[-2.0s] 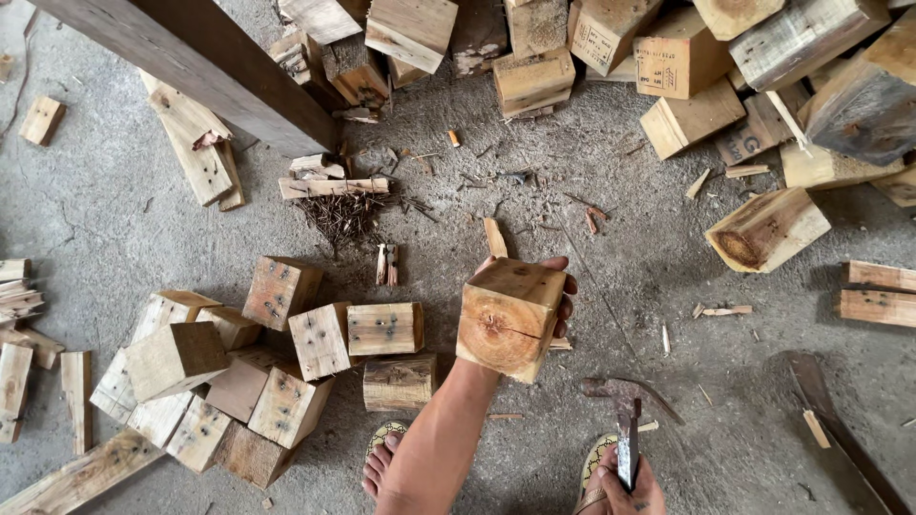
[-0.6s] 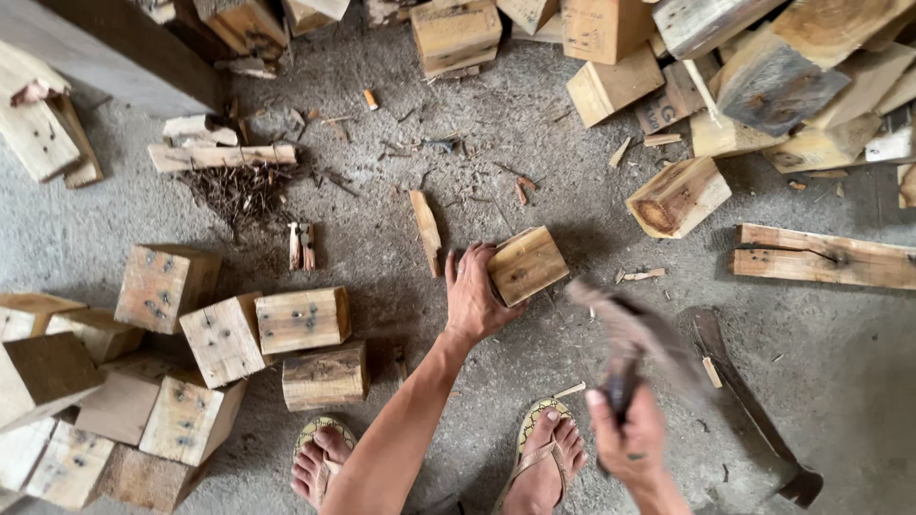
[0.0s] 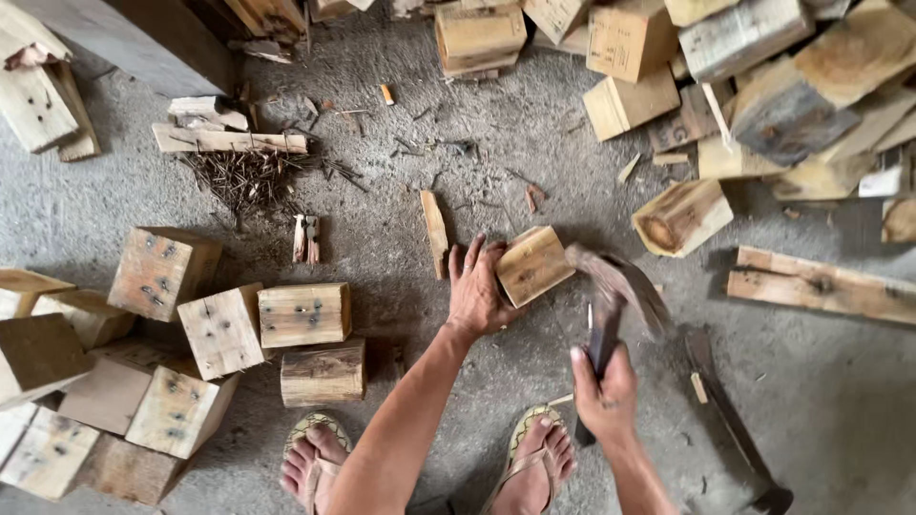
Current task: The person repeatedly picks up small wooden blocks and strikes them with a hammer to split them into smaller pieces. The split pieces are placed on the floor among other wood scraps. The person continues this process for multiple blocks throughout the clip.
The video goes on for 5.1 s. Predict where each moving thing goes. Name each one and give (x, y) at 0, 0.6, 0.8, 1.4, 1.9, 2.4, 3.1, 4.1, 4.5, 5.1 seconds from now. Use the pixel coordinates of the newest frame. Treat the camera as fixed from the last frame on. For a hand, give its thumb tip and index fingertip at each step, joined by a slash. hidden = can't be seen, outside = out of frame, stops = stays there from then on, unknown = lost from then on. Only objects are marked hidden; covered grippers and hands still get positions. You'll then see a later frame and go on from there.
claw hammer: (605, 326) (624, 320) (589, 385) (554, 392) (550, 388) (547, 390) (553, 391) (554, 283) (558, 281) (583, 295)
wooden block with nails: (532, 266) (532, 257) (527, 255) (519, 247) (508, 259) (480, 299) (491, 255) (496, 252) (499, 253) (529, 255)
left hand: (523, 306)/(500, 246) (524, 297)/(499, 235) (524, 289)/(488, 239) (472, 256)/(481, 219) (451, 242)/(498, 219) (423, 248)/(508, 236) (487, 301)/(476, 207) (480, 261)/(512, 222) (474, 263)/(508, 220) (466, 242)/(495, 165)
right hand: (577, 348)/(589, 352) (585, 347)/(593, 352) (560, 415)/(566, 413) (529, 433)/(537, 412) (526, 428)/(532, 409) (522, 430)/(530, 412) (549, 425)/(542, 418) (536, 303)/(552, 276) (543, 305)/(561, 293) (561, 309)/(581, 296)

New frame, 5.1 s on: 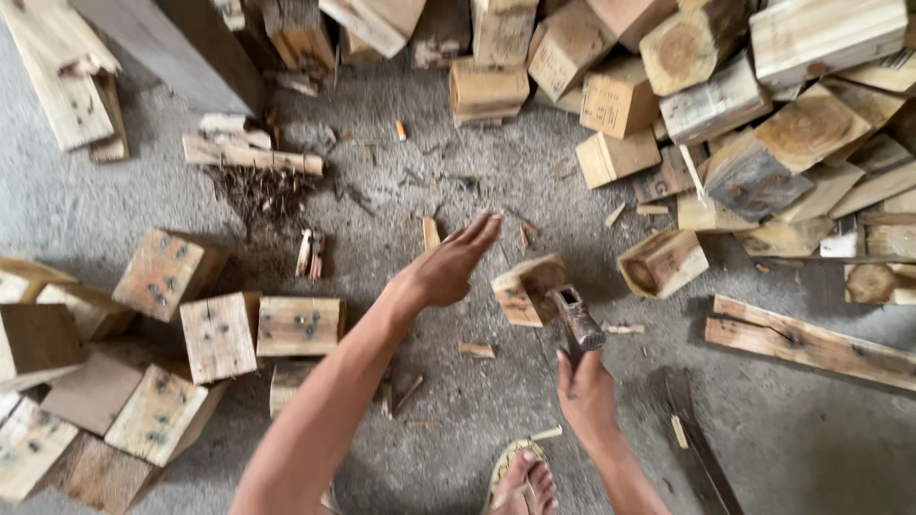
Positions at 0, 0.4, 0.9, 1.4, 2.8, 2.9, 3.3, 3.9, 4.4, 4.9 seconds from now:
claw hammer: (578, 332) (576, 338) (813, 479) (576, 353) (636, 368) (595, 344) (562, 332) (741, 405) (565, 345) (635, 384)
wooden block with nails: (530, 290) (522, 304) (531, 310) (523, 307) (573, 323) (554, 314) (533, 302) (527, 302) (525, 302) (579, 300)
left hand: (473, 272)/(507, 204) (498, 345)/(502, 258) (509, 346)/(515, 281) (489, 347)/(511, 275) (551, 372)/(537, 272) (547, 358)/(521, 268) (536, 352)/(495, 264) (506, 331)/(494, 271) (509, 326)/(492, 267) (564, 331)/(539, 270)
right hand: (557, 344)/(576, 333) (558, 363)/(579, 355) (761, 464)/(751, 458) (560, 371)/(578, 373) (613, 384)/(621, 380) (578, 368)/(587, 363) (550, 341)/(563, 334) (687, 398)/(706, 386) (545, 361)/(566, 350) (609, 398)/(623, 393)

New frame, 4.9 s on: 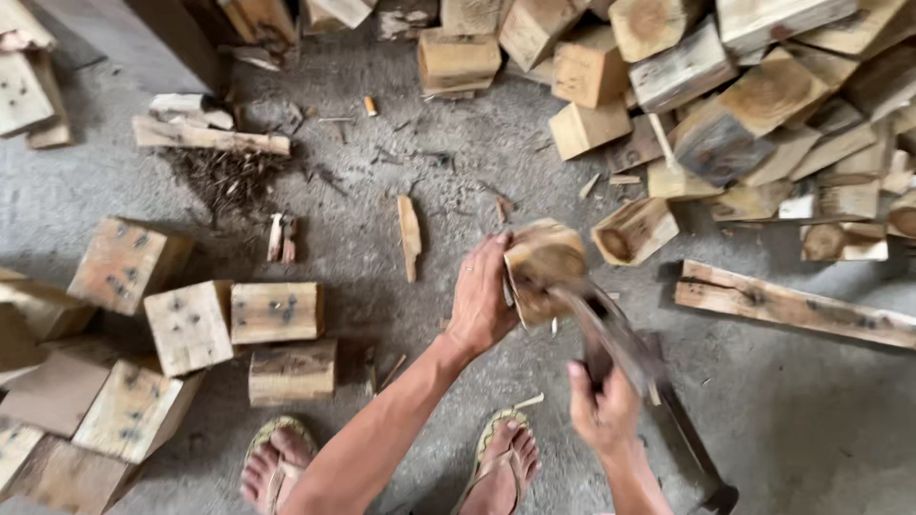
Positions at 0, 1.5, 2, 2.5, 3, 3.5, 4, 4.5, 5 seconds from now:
claw hammer: (601, 351) (799, 497) (569, 360) (562, 349) (574, 365) (682, 395) (532, 324) (532, 333) (568, 344)
wooden block with nails: (544, 270) (523, 324) (524, 323) (518, 316) (519, 311) (481, 307) (481, 308) (481, 308) (474, 310)
left hand: (531, 303)/(503, 242) (504, 303)/(513, 291) (514, 305)/(518, 282) (510, 279)/(514, 280) (517, 316)/(521, 281) (455, 319)/(463, 280) (466, 305)/(457, 278) (469, 302)/(461, 276) (445, 291)/(439, 282)
right hand: (577, 366)/(590, 361) (701, 460)/(719, 451) (553, 385)/(573, 378) (550, 374)/(557, 357) (558, 376)/(571, 376) (617, 397)/(618, 378) (524, 349)/(535, 351) (517, 350)/(533, 342) (548, 366)/(556, 363)

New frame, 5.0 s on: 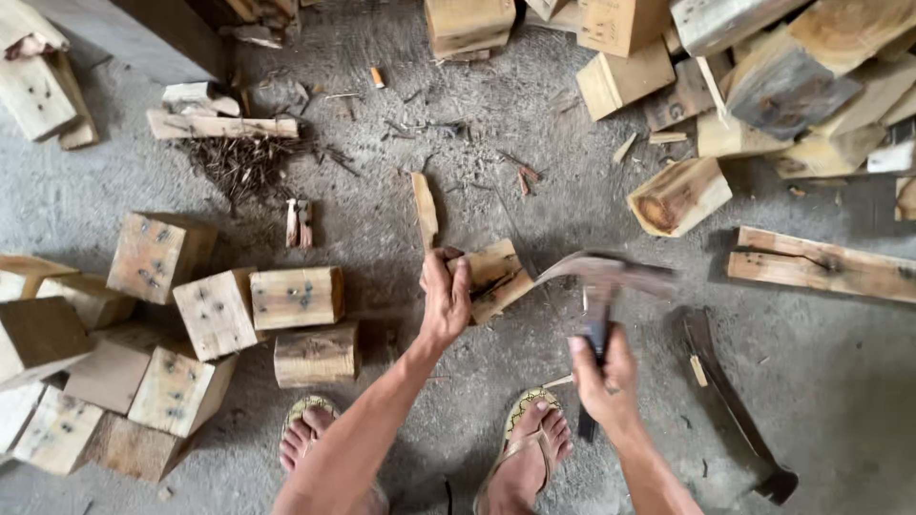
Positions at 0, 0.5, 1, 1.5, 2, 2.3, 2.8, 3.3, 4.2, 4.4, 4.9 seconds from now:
claw hammer: (598, 315) (554, 293) (607, 319) (572, 325) (562, 326) (565, 335) (574, 371) (578, 374) (579, 372) (594, 372) (705, 323)
wooden block with nails: (495, 280) (501, 265) (515, 302) (505, 312) (498, 296) (498, 296) (497, 300) (463, 288) (529, 237) stops
reddish split half of wooden block: hidden hidden (497, 240) (503, 254) (504, 174) (500, 155) (521, 228) (521, 228) (521, 228) (521, 228) hidden
left hand: (463, 261)/(457, 251) (473, 249)/(464, 241) (467, 208)/(468, 211) (471, 198)/(477, 205) (419, 100)/(424, 89) (420, 109)/(444, 137) (467, 332)/(469, 256) (442, 291)/(411, 259) (520, 284)/(493, 217) (526, 279)/(488, 216) (527, 275)/(488, 222)
right hand: (576, 339)/(585, 336) (540, 314)/(561, 307) (583, 346)/(594, 341) (568, 347)/(581, 339) (558, 353)/(573, 345) (546, 361)/(556, 356) (545, 389)/(557, 380) (551, 394)/(576, 384) (558, 388)/(566, 387) (574, 391)/(580, 384) (637, 338)/(653, 319)

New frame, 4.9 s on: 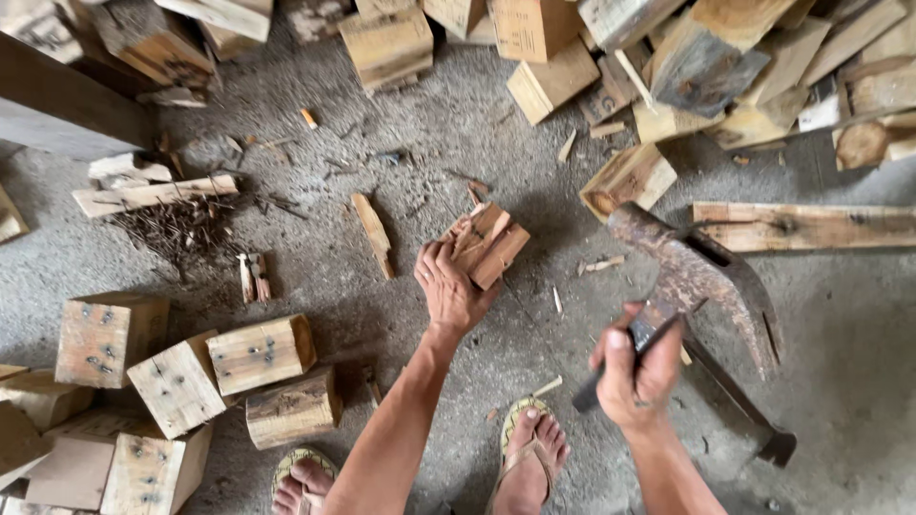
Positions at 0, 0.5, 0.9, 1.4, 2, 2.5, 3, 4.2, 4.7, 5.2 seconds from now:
claw hammer: (666, 308) (669, 311) (590, 282) (545, 290) (574, 311) (606, 280) (560, 239) (650, 247) (612, 254) (646, 292)
wooden block with nails: (488, 246) (480, 246) (480, 246) (468, 249) (484, 241) (493, 242) (501, 240) (509, 234) (512, 234) (498, 228)
left hand: (496, 284)/(448, 239) (490, 276)/(445, 244) (487, 278)/(442, 241) (482, 286)/(435, 246) (489, 275)/(451, 245) (496, 278)/(454, 232) (502, 280)/(460, 228) (508, 275)/(470, 219) (513, 277)/(472, 219) (502, 258)/(460, 232)
right hand: (605, 333)/(618, 311) (603, 330)/(616, 316) (560, 303)/(569, 293) (530, 317)/(547, 306) (550, 322)/(568, 303) (573, 301)/(588, 297) (547, 263)/(562, 257) (598, 277)/(610, 267) (575, 289)/(593, 281) (612, 308)/(619, 303)

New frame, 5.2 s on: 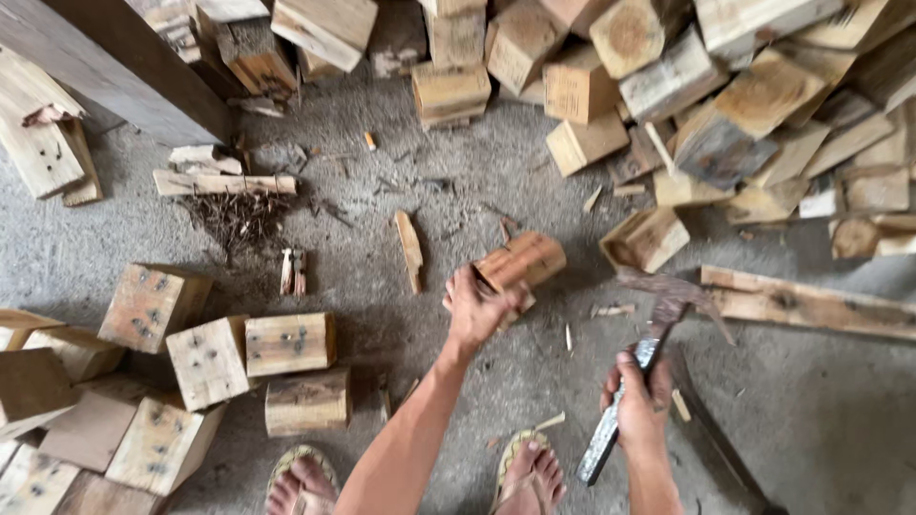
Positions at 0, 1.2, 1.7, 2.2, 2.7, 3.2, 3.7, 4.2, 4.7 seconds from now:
claw hammer: (651, 343) (596, 335) (641, 358) (529, 309) (516, 314) (759, 374) (564, 313) (555, 318) (537, 313)
wooden block with nails: (518, 266) (398, 261) (472, 276) (475, 275) (465, 272) stops
left hand: (519, 294)/(481, 265) (390, 299)/(370, 246) (464, 316)/(441, 264) (464, 316)/(444, 257) (458, 300)/(437, 250) (462, 315)/(433, 259) stops
right hand: (618, 354)/(625, 351) (572, 351)/(582, 349) (583, 379)/(600, 367) (520, 335)/(531, 329) (505, 338)/(524, 332) (666, 372)/(680, 355) (551, 344)/(559, 339) (537, 337)/(545, 340) (519, 330)/(531, 328)

